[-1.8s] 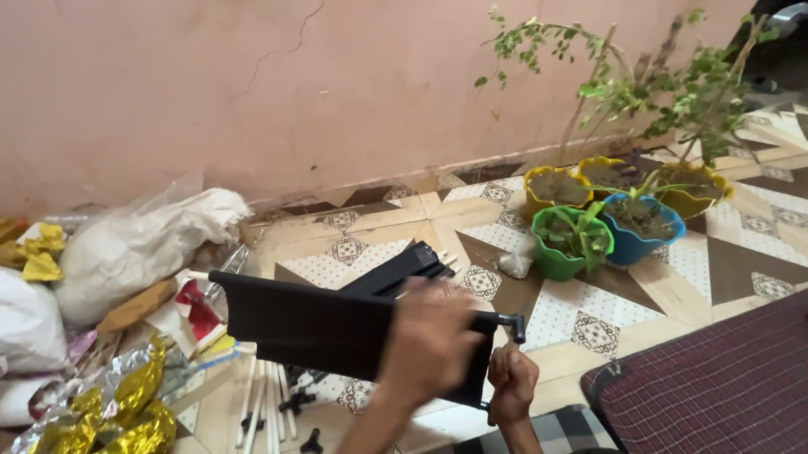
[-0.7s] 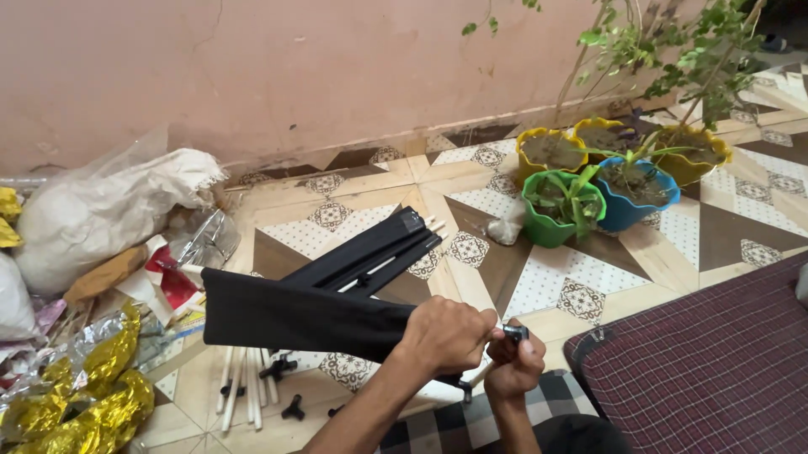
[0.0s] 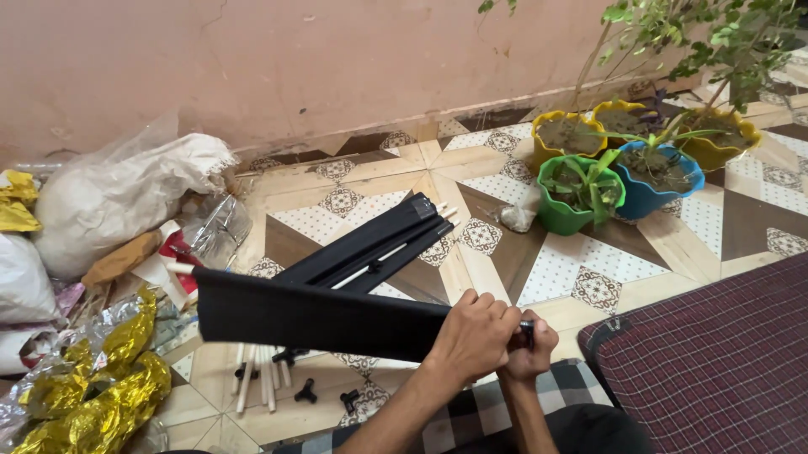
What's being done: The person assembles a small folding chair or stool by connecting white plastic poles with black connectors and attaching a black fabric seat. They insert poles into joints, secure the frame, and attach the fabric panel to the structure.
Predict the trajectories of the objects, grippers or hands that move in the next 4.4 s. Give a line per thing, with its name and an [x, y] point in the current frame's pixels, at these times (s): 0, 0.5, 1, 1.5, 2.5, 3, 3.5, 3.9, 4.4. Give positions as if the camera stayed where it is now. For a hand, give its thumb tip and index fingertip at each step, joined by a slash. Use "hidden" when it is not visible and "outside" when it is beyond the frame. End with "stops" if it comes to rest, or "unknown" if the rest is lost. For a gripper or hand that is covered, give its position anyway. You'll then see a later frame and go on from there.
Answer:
black fabric panel with poles: [338, 319] [357, 315] [399, 325] [398, 329] [392, 327] [392, 324] [376, 324] [378, 328] [368, 320]
white plastic pole: [498, 357] [500, 355] [537, 349] [540, 348] [538, 341] [536, 343] [527, 339] [531, 341] [547, 338]
black plastic connector: [526, 330] [530, 330] [584, 315] [588, 314] [573, 313] [572, 309] [560, 308] [562, 314] [592, 316]
black plastic connector: [482, 369] [490, 369] [509, 370] [512, 370] [513, 357] [514, 362] [501, 362] [505, 359] [515, 355]
left hand: [502, 333]/[505, 326] [502, 333]/[503, 322] [236, 305]/[236, 270] [245, 303]/[243, 275] [227, 309]/[222, 310] [223, 297]/[219, 296] [221, 286]/[211, 288] [220, 318]/[220, 312] [220, 319]/[220, 316]
right hand: [545, 323]/[519, 335] [530, 335]/[517, 341] [592, 314]/[582, 327] [601, 311]/[588, 322] [586, 312]/[577, 327] [587, 306]/[578, 323] [575, 306]/[562, 319] [578, 311]/[565, 325] [604, 313]/[594, 328]

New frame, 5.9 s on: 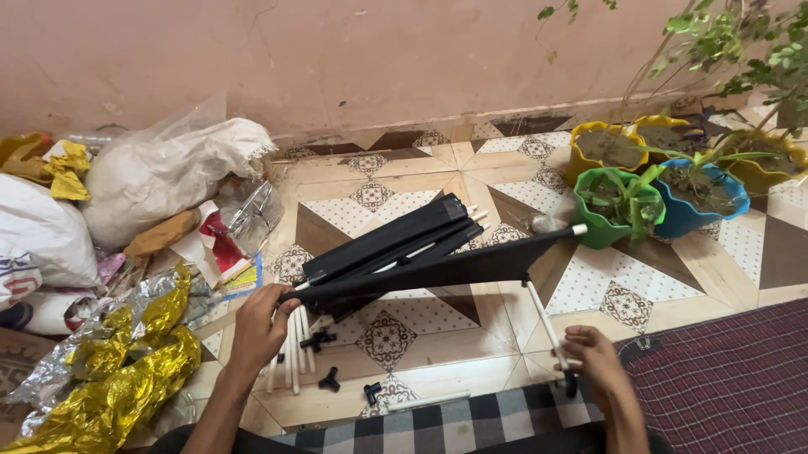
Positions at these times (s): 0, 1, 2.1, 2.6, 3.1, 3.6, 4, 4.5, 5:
black fabric panel with poles: [423, 272] [420, 256] [423, 306] [425, 297] [435, 324] [429, 332] [431, 340] [410, 348] [438, 344]
white plastic pole: [548, 328] [554, 313] [575, 327] [572, 304] [574, 334] [570, 342] hidden hidden hidden
black plastic connector: [571, 383] [552, 375] [539, 373] [554, 363] [548, 366] hidden hidden hidden hidden
black plastic connector: [525, 280] [543, 265] [600, 278] [583, 236] [608, 276] [602, 303] [602, 308] [584, 314] [572, 301]
left hand: [298, 300]/[291, 293] [306, 284]/[303, 282] [315, 270]/[300, 267] [332, 299]/[294, 293] [333, 321]/[288, 312] [328, 329]/[280, 322] [323, 333]/[278, 325] [321, 331]/[274, 314] [306, 336]/[277, 336]
right hand: [566, 336]/[564, 332] [565, 316]/[550, 342] [590, 324]/[565, 357] [587, 305]/[564, 304] [620, 259]/[601, 254] [604, 290]/[596, 281] [604, 298]/[596, 287] [585, 303]/[577, 296] [572, 306]/[563, 299]

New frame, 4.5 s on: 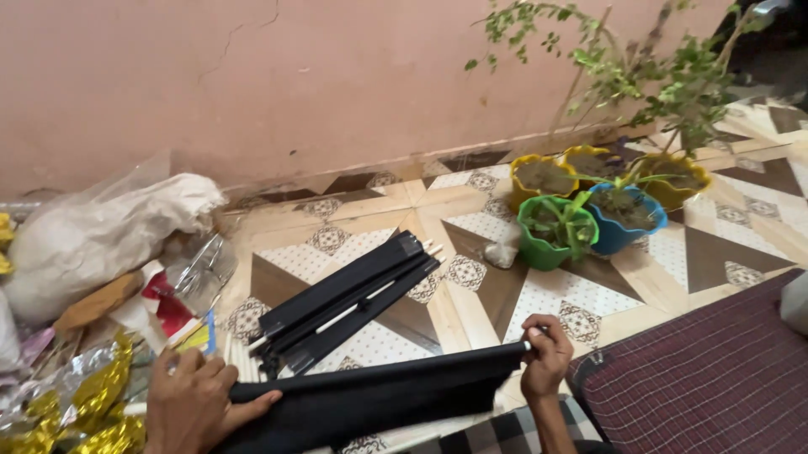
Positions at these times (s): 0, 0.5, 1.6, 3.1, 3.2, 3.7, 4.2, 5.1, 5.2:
black fabric panel with poles: [372, 401] [404, 392] [485, 300] [354, 259] [353, 260] [346, 274] [339, 272] [343, 279] [343, 279]
white plastic pole: hidden hidden hidden [474, 364] [474, 365] [467, 372] [476, 372] [478, 387] [475, 384]
black plastic connector: hidden hidden hidden [428, 388] [429, 390] [422, 396] [437, 387] [435, 408] [433, 403]
black plastic connector: [535, 343] [523, 332] hidden [521, 327] [520, 329] [510, 335] [520, 344] [520, 354] [516, 352]
left hand: [276, 396]/[225, 384] [263, 401]/[231, 406] [352, 355]/[332, 372] [309, 306]/[289, 301] [310, 300]/[293, 296] [331, 326]/[324, 308] [339, 299]/[342, 286] [356, 331]/[349, 315] [325, 343]/[317, 325]
right hand: [535, 332]/[526, 326] [524, 337]/[515, 331] [537, 309]/[513, 288] [556, 320]/[525, 309] [554, 322]/[522, 312] [542, 327]/[512, 317] [540, 343]/[519, 329] [539, 351]/[518, 339] [534, 349]/[517, 338]

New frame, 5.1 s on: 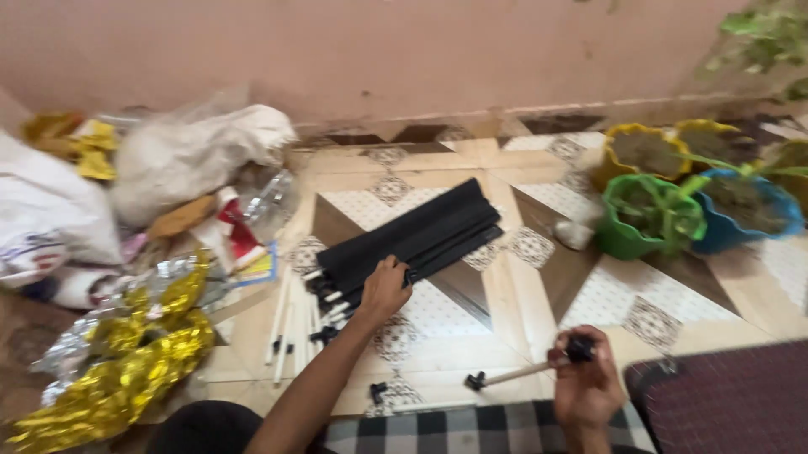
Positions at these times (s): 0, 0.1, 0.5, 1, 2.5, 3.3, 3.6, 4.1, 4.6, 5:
white plastic pole: [524, 371] [522, 367] [502, 367] [493, 360] [463, 371] [540, 362] [516, 393] [472, 416] [431, 436] [415, 425]
black plastic connector: [475, 381] [473, 377] [436, 386] [410, 361] [385, 351] [319, 325] [350, 341] [337, 373] stops
black plastic connector: [579, 348] [575, 345] [570, 336] [577, 348] [560, 408] [656, 390] [587, 325] [451, 346] [402, 373] [368, 351]
left hand: [405, 286]/[400, 270] [374, 292]/[368, 273] [294, 325]/[282, 317] [418, 374]/[415, 354] [389, 337]/[382, 349] [322, 309]/[329, 321] [354, 350]/[347, 336] [412, 347]/[414, 331] [413, 352]/[403, 369] [403, 340]/[397, 365]
right hand: [603, 350]/[580, 332] [598, 347]/[580, 330] [587, 332]/[574, 318] [589, 344]/[574, 337] [579, 385]/[560, 399] [687, 362]/[653, 378] [608, 323]/[582, 327] [468, 347]/[451, 348] [416, 381]/[418, 407] [403, 376]/[408, 401]

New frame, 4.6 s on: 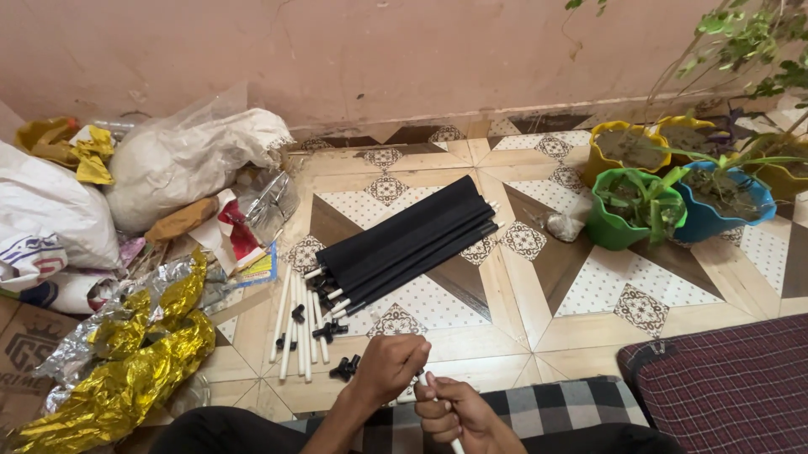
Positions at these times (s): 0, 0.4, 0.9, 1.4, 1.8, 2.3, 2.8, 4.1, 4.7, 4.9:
white plastic pole: [444, 422] [427, 413] [408, 402] [468, 399] [477, 396] [474, 389] [460, 370] [275, 298] [272, 313] [261, 318]
black plastic connector: [414, 362] [379, 343] [342, 324] [311, 308] [308, 316] hidden hidden hidden hidden hidden
left hand: [424, 341]/[414, 358] [412, 332]/[407, 357] [334, 288]/[346, 314] [327, 301]/[318, 304] [324, 321]/[316, 319] [316, 332]/[300, 323] [434, 385]/[436, 376] [296, 330]/[275, 326] [317, 338]/[271, 330] [307, 338]/[265, 334]
right hand: [427, 371]/[430, 395] [413, 367]/[418, 392] [410, 389]/[416, 408] [469, 346]/[464, 373] [485, 338]/[476, 359] [504, 329]/[485, 337] [508, 330]/[494, 336] [491, 342]/[478, 345] stops

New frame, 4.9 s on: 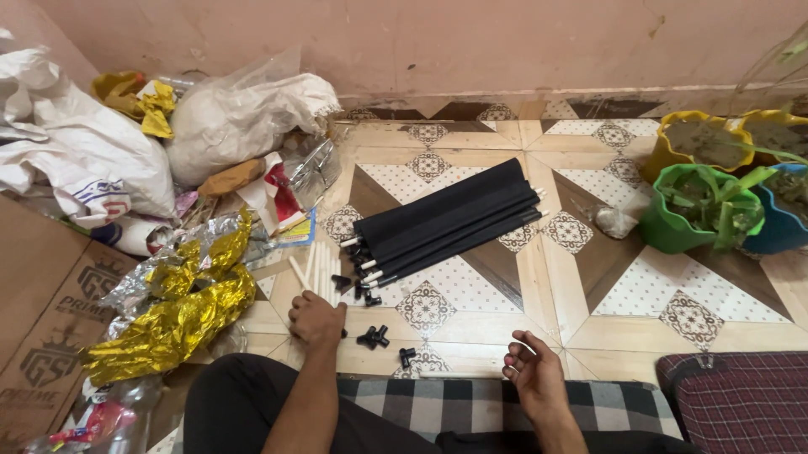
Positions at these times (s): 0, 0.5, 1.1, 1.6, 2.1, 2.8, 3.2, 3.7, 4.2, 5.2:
short white plastic pole: hidden hidden [363, 272] [505, 343] [525, 349] [514, 363] stops
white plastic pole: hidden hidden [349, 245] [504, 318] [318, 252] [302, 274] [309, 267] [306, 270] [308, 270] [298, 275]
left hand: [345, 305]/[305, 296] [332, 303]/[317, 302] [360, 275]/[357, 265] [478, 341]/[481, 337] [312, 279]/[306, 273] [294, 292]/[295, 288] [310, 290]/[308, 287] [333, 313]/[317, 306] [333, 306]/[321, 301] [290, 288]/[289, 283]
right hand: [528, 335]/[515, 336] [524, 335]/[512, 337] [509, 330]/[495, 331] [516, 319]/[495, 311] [536, 328]/[525, 328] [521, 334]/[511, 337] stops

